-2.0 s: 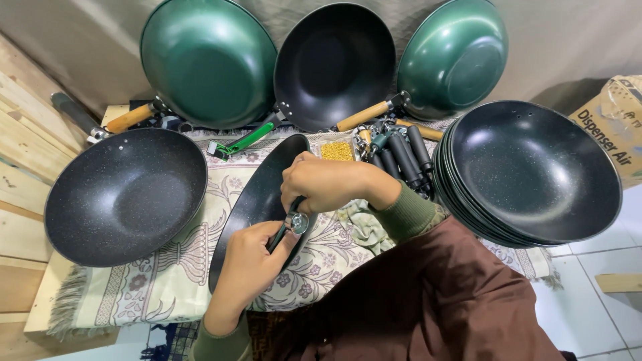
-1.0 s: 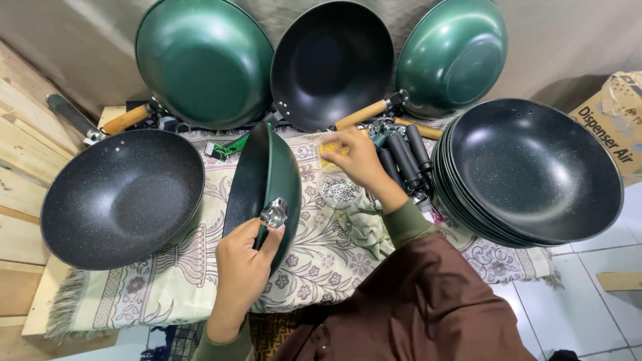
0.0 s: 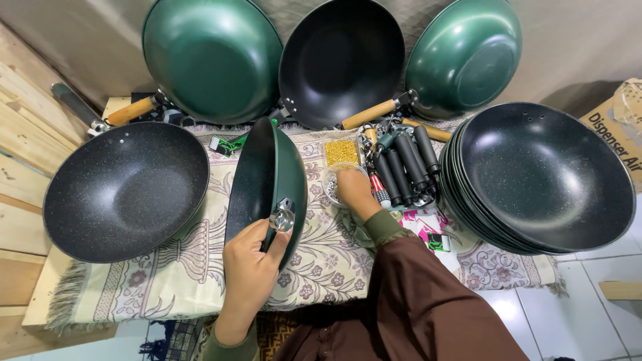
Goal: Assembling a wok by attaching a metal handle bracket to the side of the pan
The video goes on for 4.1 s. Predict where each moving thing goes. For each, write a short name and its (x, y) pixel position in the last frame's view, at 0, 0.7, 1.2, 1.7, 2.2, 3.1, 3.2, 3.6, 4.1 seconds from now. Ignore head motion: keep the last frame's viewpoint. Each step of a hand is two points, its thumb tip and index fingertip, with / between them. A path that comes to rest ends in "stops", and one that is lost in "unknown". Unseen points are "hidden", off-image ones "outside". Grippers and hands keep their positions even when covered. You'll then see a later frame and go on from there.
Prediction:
left hand: (290, 230)/(286, 235) (291, 231)/(288, 222) stops
right hand: (344, 186)/(346, 184) (302, 219)/(306, 214) (297, 224)/(297, 212) (301, 219)/(293, 202) (303, 220)/(303, 220) (302, 223)/(302, 218) (302, 224)/(302, 219) (305, 227)/(305, 217) (319, 223)/(302, 216)

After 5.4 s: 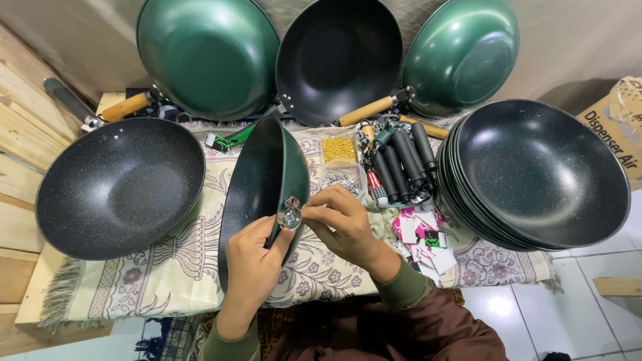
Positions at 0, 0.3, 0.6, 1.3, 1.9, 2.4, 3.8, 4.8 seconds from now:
left hand: (292, 229)/(290, 217) (293, 228)/(291, 218) (294, 227)/(292, 222) (294, 230)/(293, 221) (295, 229)/(293, 219) (295, 226)/(293, 218) (294, 224)/(292, 209) (294, 224)/(290, 204)

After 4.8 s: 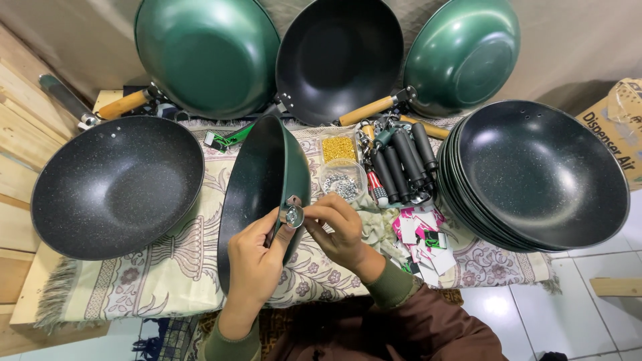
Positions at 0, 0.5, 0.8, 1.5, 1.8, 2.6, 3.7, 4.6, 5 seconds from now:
green wok with black interior and no handle: (264, 191) (264, 191) (263, 190) (264, 190) (264, 190) (266, 191) (258, 199) stops
left hand: (294, 225)/(290, 204) (295, 224)/(292, 204) (295, 225)/(291, 205) (296, 225)/(292, 207) (296, 223)/(290, 207) (288, 233)/(277, 215) (295, 245)/(280, 224) (274, 229)/(271, 226) (272, 228)/(267, 231)
right hand: (302, 219)/(303, 211) (300, 221)/(300, 211) (300, 220)/(301, 213) (299, 221)/(303, 211) (300, 220)/(305, 213) (294, 221)/(293, 201) (290, 212)/(283, 202) (293, 205)/(285, 195) (290, 206)/(282, 195)

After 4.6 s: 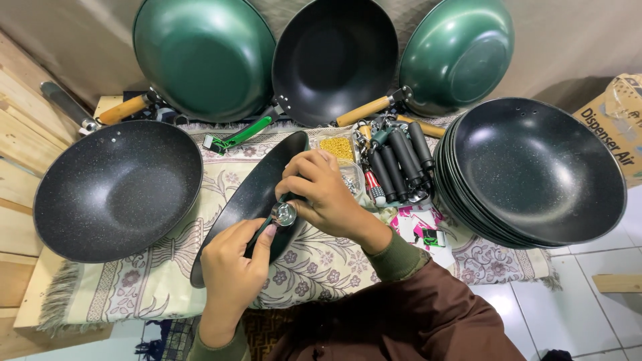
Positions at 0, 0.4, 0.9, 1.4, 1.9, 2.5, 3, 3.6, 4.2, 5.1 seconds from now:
shiny metal handle bracket: (284, 214) (281, 213) (280, 213) (276, 213) stops
left hand: (270, 230)/(268, 227) (268, 229)/(264, 233) (267, 226)/(261, 237) (262, 227)/(257, 233) (261, 226)/(256, 230) stops
right hand: (289, 206)/(281, 196) (287, 207)/(279, 196) (283, 209)/(276, 198) (285, 200)/(274, 181) (288, 217)/(284, 216) (279, 223)/(285, 212) (281, 222)/(284, 216) (277, 222)/(287, 215) (288, 218)/(284, 216) (282, 224)/(287, 217)

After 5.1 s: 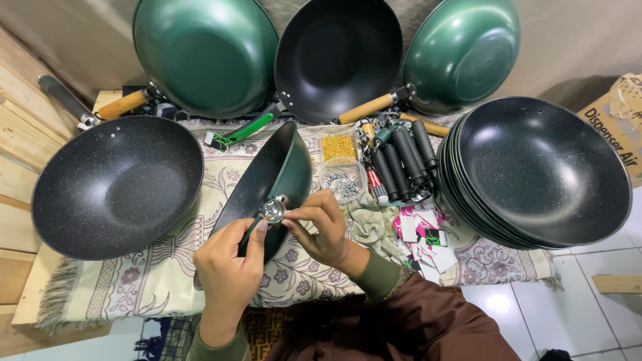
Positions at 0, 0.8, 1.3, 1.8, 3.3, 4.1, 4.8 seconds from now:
shiny metal handle bracket: (274, 210) (276, 210) (278, 206) (280, 205) (282, 208) (288, 212) (292, 214)
left hand: (263, 224)/(259, 224) (267, 227)/(259, 228) (269, 224)/(259, 220) (272, 224)/(262, 220) (271, 223)/(265, 226) (275, 227)/(269, 230) (277, 229)/(270, 228)
right hand: (283, 221)/(289, 214) (295, 220)/(292, 200) (351, 178)/(347, 175) (350, 188)/(349, 191) (345, 184)/(344, 182) (283, 173)/(273, 167) (291, 190)/(285, 197)

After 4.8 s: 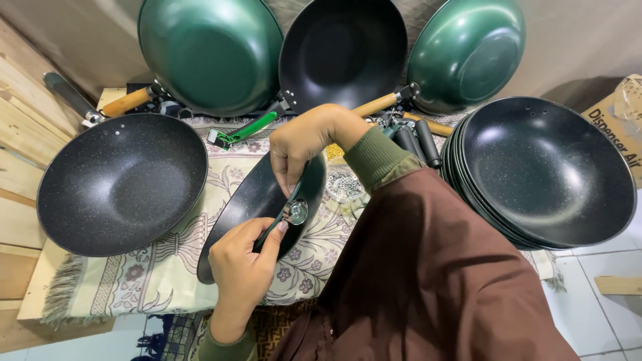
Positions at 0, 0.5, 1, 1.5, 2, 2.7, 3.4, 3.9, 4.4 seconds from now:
green wok with black interior and no handle: (264, 203) (262, 203) (263, 204) (261, 198) (264, 194) (268, 188) stops
left hand: (280, 226)/(273, 226) (279, 228)/(273, 226) (277, 226)/(272, 225) (275, 222)/(268, 225) (295, 222)/(297, 204) (288, 216)/(282, 194) (290, 221)/(284, 199) stops
right hand: (294, 189)/(289, 195) (292, 194)/(289, 199) (289, 196)/(288, 201) (296, 189)/(291, 187) (304, 192)/(302, 192) (331, 151)/(333, 150) (343, 188)/(341, 186) (341, 185)/(347, 180) (344, 182)/(347, 179)

